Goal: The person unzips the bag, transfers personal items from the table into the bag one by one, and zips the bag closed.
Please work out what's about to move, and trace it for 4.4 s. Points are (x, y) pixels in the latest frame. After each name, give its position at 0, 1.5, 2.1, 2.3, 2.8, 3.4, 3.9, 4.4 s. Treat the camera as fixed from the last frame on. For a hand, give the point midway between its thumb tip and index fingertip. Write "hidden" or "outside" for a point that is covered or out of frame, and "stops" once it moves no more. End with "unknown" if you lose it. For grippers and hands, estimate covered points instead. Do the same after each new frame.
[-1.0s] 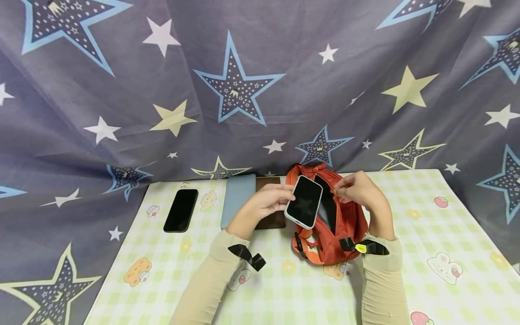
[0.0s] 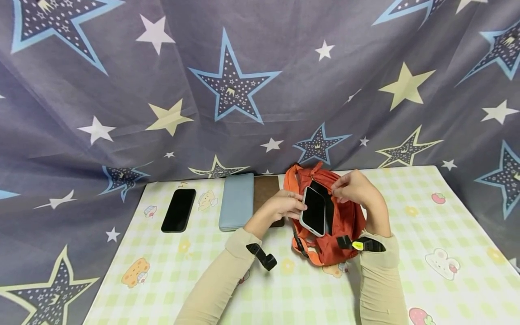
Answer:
phone in light blue case: (314, 210) (324, 206) stops
left hand: (299, 203) (312, 204) (314, 206) (312, 206) (307, 207) (308, 208) (299, 194) (226, 168)

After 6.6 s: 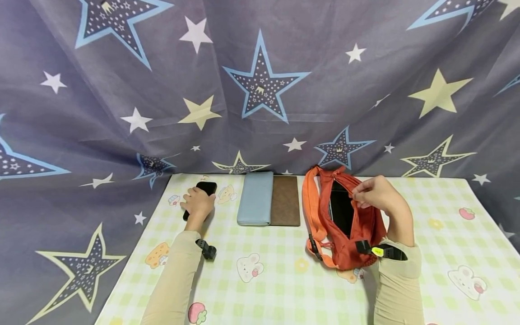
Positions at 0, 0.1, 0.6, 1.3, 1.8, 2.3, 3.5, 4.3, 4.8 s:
black phone: (199, 201) (199, 201) (200, 201) (200, 199) (200, 197) (202, 199) (204, 199) (234, 184) (257, 181)
left hand: (197, 190) (197, 190) (198, 192) (198, 190) (198, 189) (195, 195) (191, 196) (221, 182) (243, 180)

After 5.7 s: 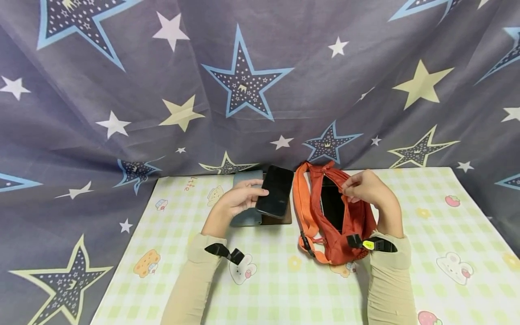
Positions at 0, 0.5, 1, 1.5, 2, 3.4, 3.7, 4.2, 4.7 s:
black phone: (275, 191) (285, 197) (293, 199) (297, 203) (303, 206) (325, 203) (326, 205) (327, 206) (330, 203)
left hand: (262, 188) (272, 194) (279, 197) (285, 199) (291, 198) (311, 198) (310, 204) (309, 208) (316, 204)

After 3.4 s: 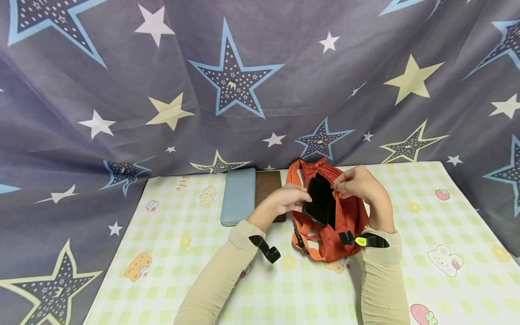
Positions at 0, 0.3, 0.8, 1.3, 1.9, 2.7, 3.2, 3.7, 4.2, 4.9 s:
left hand: (304, 195) (303, 201) (302, 206) (309, 202) (308, 202) (314, 205) (314, 207) (314, 207) (312, 208) (308, 208)

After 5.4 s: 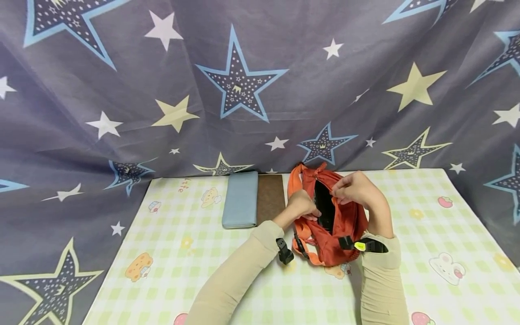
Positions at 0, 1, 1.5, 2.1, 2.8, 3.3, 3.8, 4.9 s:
orange waist bag: (328, 215) (329, 217) (329, 216) (328, 216) (331, 212) (326, 201) (320, 181) (318, 188)
left hand: (311, 213) (315, 237) (319, 249) (316, 249) (303, 235) (283, 198) (269, 171) (275, 185)
right hand: (325, 192) (318, 170) (303, 168) (304, 173) (331, 166) (357, 169) (367, 167) (358, 180)

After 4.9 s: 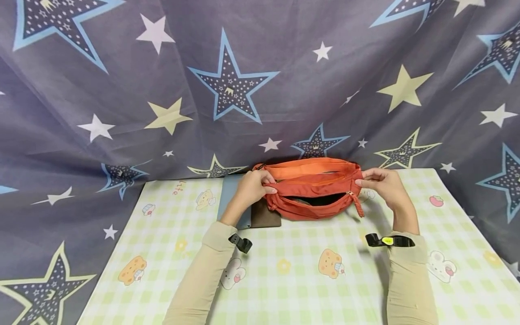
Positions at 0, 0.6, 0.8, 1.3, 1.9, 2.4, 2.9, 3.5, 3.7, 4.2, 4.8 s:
left hand: (269, 186) (262, 186) (262, 187) (269, 183) (340, 190) (348, 199) (341, 193) (332, 190) (329, 191) (321, 191) (305, 190)

